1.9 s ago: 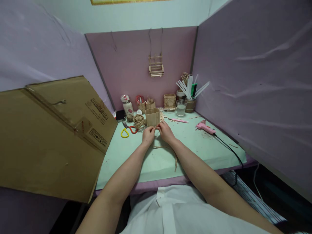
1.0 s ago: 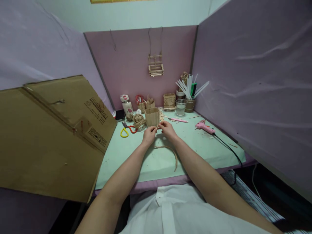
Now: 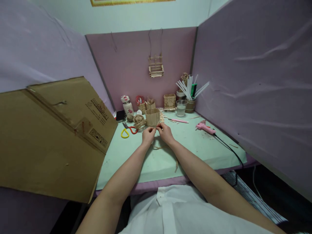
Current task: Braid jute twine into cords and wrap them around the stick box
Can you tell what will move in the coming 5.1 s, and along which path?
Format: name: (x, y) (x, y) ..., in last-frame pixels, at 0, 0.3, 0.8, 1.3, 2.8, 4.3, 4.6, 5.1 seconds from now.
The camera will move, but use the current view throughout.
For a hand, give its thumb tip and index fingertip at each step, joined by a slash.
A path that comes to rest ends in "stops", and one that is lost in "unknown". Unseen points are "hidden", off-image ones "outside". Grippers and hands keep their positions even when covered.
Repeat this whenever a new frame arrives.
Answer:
braided jute twine cord: (161, 148) (160, 147) (161, 147) (161, 146) (164, 151) (157, 142) (154, 130) (162, 127)
left hand: (155, 129)/(157, 131) (154, 129)/(155, 130) (157, 127)/(156, 127) (157, 127)/(157, 127) (163, 134)/(164, 137) (147, 120)/(147, 120) (137, 121)/(138, 120) (138, 121)/(138, 120)
right hand: (158, 127)/(157, 129) (157, 128)/(156, 129) (157, 127)/(159, 126) (158, 126)/(157, 128) (164, 124)/(163, 127) (150, 133)/(149, 131) (152, 131)/(152, 134) (169, 128)/(170, 131)

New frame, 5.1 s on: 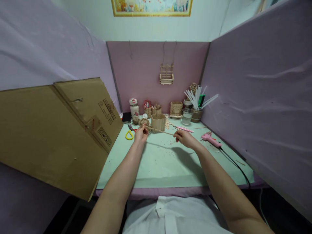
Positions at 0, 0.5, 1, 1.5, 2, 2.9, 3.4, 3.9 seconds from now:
braided jute twine cord: (167, 133) (166, 123) (160, 111) (159, 115) (165, 122) (159, 126) stops
left hand: (144, 124)/(144, 124) (141, 122)/(141, 121) (139, 111)/(139, 109) (138, 117)/(138, 116) (148, 122)/(147, 122) (157, 128)/(157, 125) stops
right hand: (174, 135)/(175, 139) (188, 122)/(191, 127) (177, 111)/(177, 113) (177, 117)/(175, 119) (167, 123)/(168, 124) (161, 125)/(163, 126) stops

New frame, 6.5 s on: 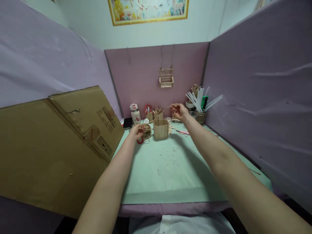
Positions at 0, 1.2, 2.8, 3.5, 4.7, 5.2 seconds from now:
braided jute twine cord: (158, 115) (159, 119) (166, 134) (164, 133) (163, 132) (167, 124)
left hand: (143, 124)/(142, 124) (142, 123)/(140, 123) (163, 131)/(161, 134) (164, 132)/(163, 135) (163, 135)/(164, 138) (155, 128)/(154, 130)
right hand: (176, 106)/(176, 105) (179, 112)/(180, 111) (170, 133)/(169, 137) (165, 135)/(165, 138) (164, 135)/(163, 137) (179, 118)/(179, 118)

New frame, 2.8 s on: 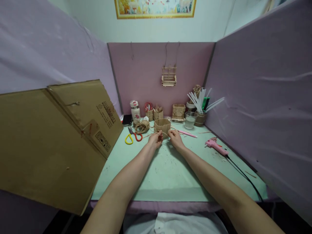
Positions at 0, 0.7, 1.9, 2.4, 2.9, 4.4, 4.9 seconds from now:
braided jute twine cord: (165, 133) (163, 131) (163, 131) (167, 123) (162, 139) (179, 172) (181, 172)
left hand: (162, 129)/(160, 132) (163, 131)/(162, 133) (163, 134)/(163, 136) (154, 126)/(153, 128) (144, 123)/(144, 125) (164, 138)/(163, 138) (165, 139)/(164, 139)
right hand: (169, 132)/(168, 135) (164, 134)/(164, 137) (163, 134)/(162, 136) (179, 117)/(179, 118) (178, 121)/(179, 130) (163, 141)/(164, 142) (164, 140)/(165, 143)

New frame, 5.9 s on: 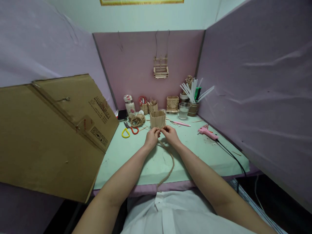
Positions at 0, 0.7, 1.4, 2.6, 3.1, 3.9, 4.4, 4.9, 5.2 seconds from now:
braided jute twine cord: (173, 158) (169, 161) (170, 162) (165, 161) stops
left hand: (161, 131)/(161, 132) (162, 130)/(162, 131) (167, 135)/(167, 137) (161, 132)/(163, 133) (162, 132)/(163, 133) (161, 132)/(161, 133) stops

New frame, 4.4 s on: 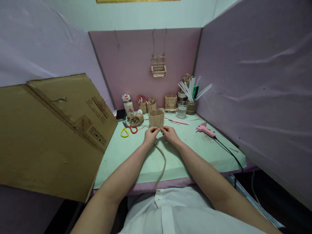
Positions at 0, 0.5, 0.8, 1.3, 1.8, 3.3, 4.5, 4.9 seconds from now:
braided jute twine cord: (165, 159) (165, 159) (165, 160) (166, 163) (166, 164) (163, 164) (159, 161) (161, 160)
right hand: (161, 128)/(160, 131) (162, 129)/(160, 130) (161, 128)/(160, 130) (160, 129)/(160, 131) (161, 128)/(161, 130) (166, 123)/(167, 125) (172, 121)/(172, 123) (162, 128)/(164, 126)

